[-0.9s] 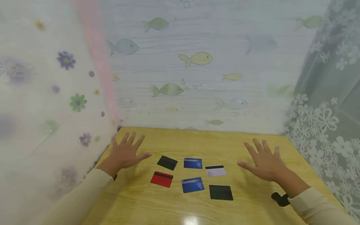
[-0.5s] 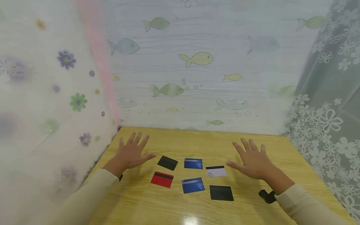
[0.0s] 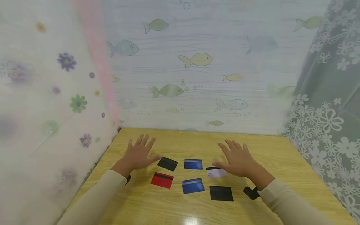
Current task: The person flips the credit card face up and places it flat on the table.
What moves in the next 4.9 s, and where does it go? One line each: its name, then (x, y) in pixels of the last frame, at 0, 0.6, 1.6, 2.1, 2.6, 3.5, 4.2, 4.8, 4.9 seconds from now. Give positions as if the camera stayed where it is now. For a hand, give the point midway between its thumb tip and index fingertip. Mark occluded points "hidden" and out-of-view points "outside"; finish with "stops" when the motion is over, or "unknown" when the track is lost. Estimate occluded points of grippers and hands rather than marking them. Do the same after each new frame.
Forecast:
black VIP card: (168, 164) (168, 164) (168, 164) (168, 164) (168, 164) (167, 164) (168, 159) stops
left hand: (156, 147) (160, 149) (161, 160) (161, 162) (160, 164) (158, 164) (162, 157) (164, 153) (164, 153)
right hand: (214, 153) (194, 155) (176, 164) (174, 168) (172, 166) (171, 166) (167, 162) (165, 159) (164, 158)

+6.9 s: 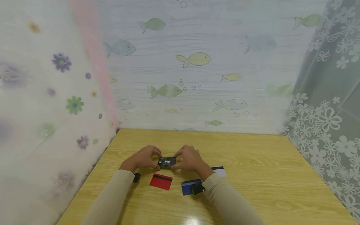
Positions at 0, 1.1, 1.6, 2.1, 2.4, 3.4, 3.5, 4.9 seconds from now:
left hand: (160, 164) (159, 165) (159, 165) (159, 166) (160, 165) (182, 164) stops
right hand: (171, 163) (171, 165) (171, 165) (171, 165) (171, 165) (191, 161) (193, 161) (196, 167)

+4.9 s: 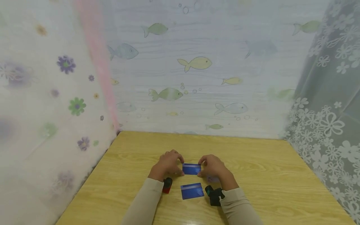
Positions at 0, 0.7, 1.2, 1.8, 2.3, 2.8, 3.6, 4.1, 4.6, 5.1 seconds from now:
blue VIP card: (192, 169) (191, 168) (191, 165) (192, 163) (190, 160) (189, 158) (191, 160) (189, 162) (188, 165) (189, 169)
left hand: (183, 169) (183, 168) (185, 163) (186, 159) (187, 162) (189, 166) (184, 165) (181, 165) (181, 166) (182, 169)
right hand: (196, 170) (195, 169) (189, 166) (188, 164) (188, 160) (188, 158) (190, 160) (193, 161) (194, 165) (194, 169)

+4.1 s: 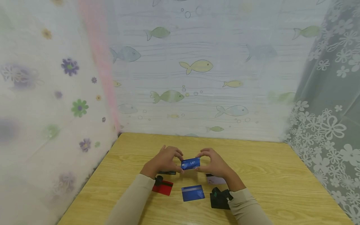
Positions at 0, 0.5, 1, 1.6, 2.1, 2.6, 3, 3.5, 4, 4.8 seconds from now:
blue VIP card: (191, 164) (190, 166) (191, 170) (191, 170) (191, 169) (192, 171) (196, 175) stops
left hand: (182, 167) (182, 168) (183, 171) (182, 172) (182, 172) (182, 173) (182, 174) (189, 168) (202, 170) (210, 181)
right hand: (194, 163) (195, 167) (195, 171) (196, 172) (196, 173) (196, 173) (197, 174) (209, 170) (222, 171) (223, 178)

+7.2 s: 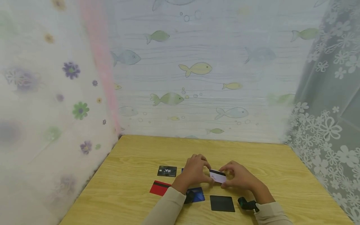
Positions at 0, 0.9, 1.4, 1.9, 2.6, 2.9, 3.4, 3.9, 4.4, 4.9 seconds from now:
pale pink card: (218, 177) (219, 173) (217, 170) (216, 168) (217, 170) (216, 170) (215, 171) (215, 174) stops
right hand: (218, 178) (215, 174) (215, 169) (215, 168) (217, 170) (218, 170) (220, 171) (220, 174) stops

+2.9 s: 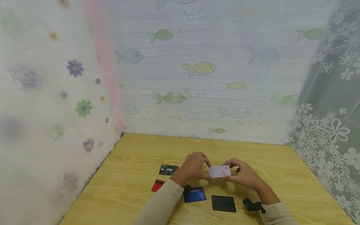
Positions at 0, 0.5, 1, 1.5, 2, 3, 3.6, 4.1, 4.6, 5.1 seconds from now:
pale pink card: (220, 171) (219, 172) (218, 175) (219, 176) (219, 176) (214, 171) stops
left hand: (211, 175) (210, 173) (209, 176) (209, 178) (209, 178) (207, 174) (206, 170) (191, 165) (174, 163) (162, 169)
right hand: (221, 171) (223, 172) (222, 175) (222, 177) (222, 177) (220, 174) (220, 174) (219, 171) (211, 172) (196, 172)

